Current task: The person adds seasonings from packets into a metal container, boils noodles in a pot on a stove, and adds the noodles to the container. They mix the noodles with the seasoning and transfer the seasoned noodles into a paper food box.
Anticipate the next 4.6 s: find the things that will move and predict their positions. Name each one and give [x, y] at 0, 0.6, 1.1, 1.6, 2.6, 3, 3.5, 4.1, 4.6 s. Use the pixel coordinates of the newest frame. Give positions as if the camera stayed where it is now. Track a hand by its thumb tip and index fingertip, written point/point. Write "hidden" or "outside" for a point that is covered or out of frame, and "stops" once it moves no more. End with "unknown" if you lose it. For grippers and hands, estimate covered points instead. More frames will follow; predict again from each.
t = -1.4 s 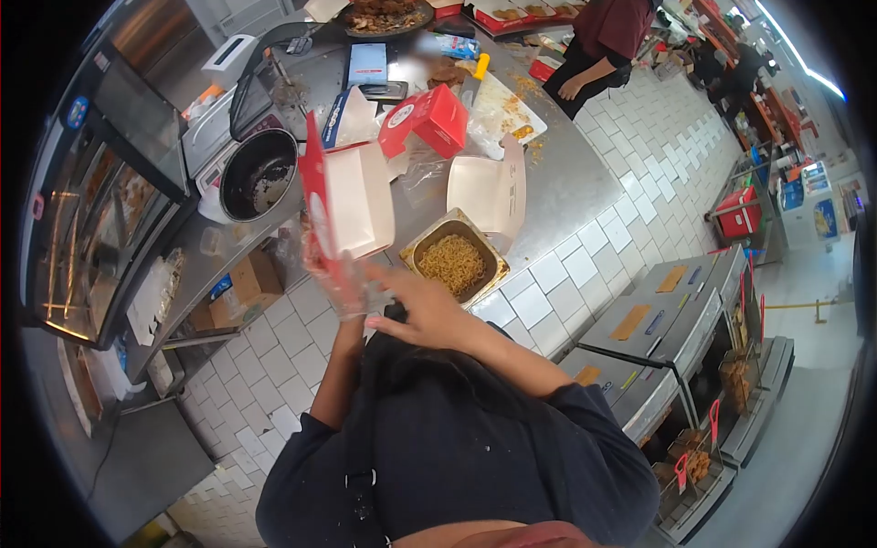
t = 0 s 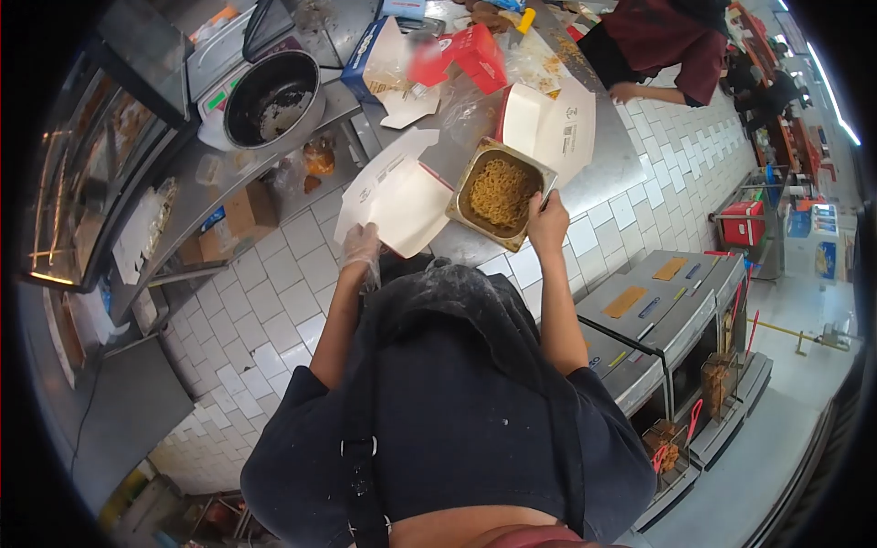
red and white paper food box: [404, 203] [398, 205] [390, 204] [424, 190] [428, 169] [429, 165] [431, 156] stops
square metal container: [500, 192] [498, 193] [489, 200] [480, 157] [451, 147] [438, 141] [434, 121] [444, 126] [453, 119]
left hand: [368, 226]/[369, 229] [362, 218]/[370, 220] [358, 220]/[367, 221] [404, 204]/[412, 213] [414, 189]/[408, 177] [417, 188]/[409, 177] [414, 183]/[401, 167] stops
right hand: [537, 192]/[543, 201] [535, 187]/[557, 176] [527, 201]/[531, 207] [513, 182]/[525, 175] [474, 183]/[470, 182] [459, 179]/[456, 179] [455, 153]/[453, 156] [470, 163]/[464, 168] [475, 153]/[473, 156]

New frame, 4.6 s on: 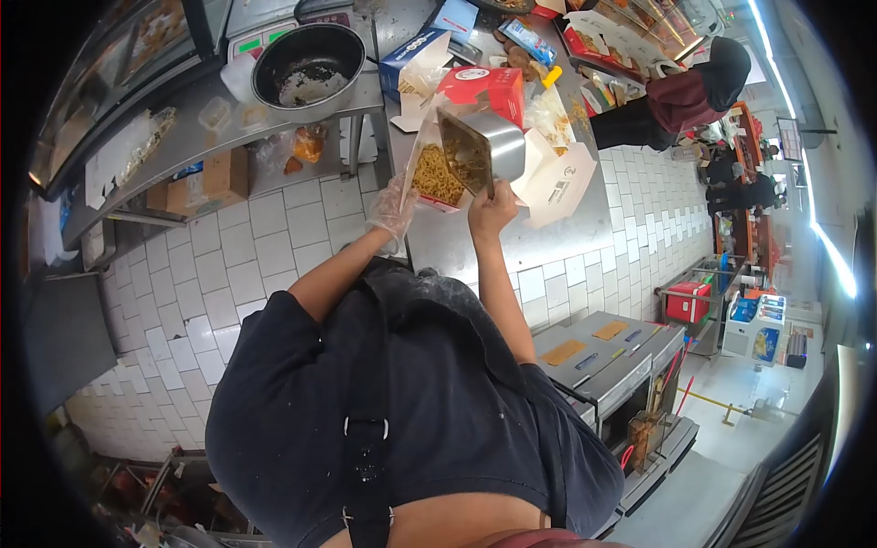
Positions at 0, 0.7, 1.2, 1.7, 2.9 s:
square metal container: [484, 149] [499, 154] [523, 177] [257, 236] [129, 141]
left hand: [414, 192]/[409, 173] [414, 196]/[408, 171] [362, 187]/[363, 170] [206, 226]/[221, 221] [374, 149]/[370, 142]
right hand: [489, 185]/[488, 187] [507, 193]/[507, 194] [522, 215]/[539, 198] [298, 216]/[298, 207] [466, 189]/[469, 194]

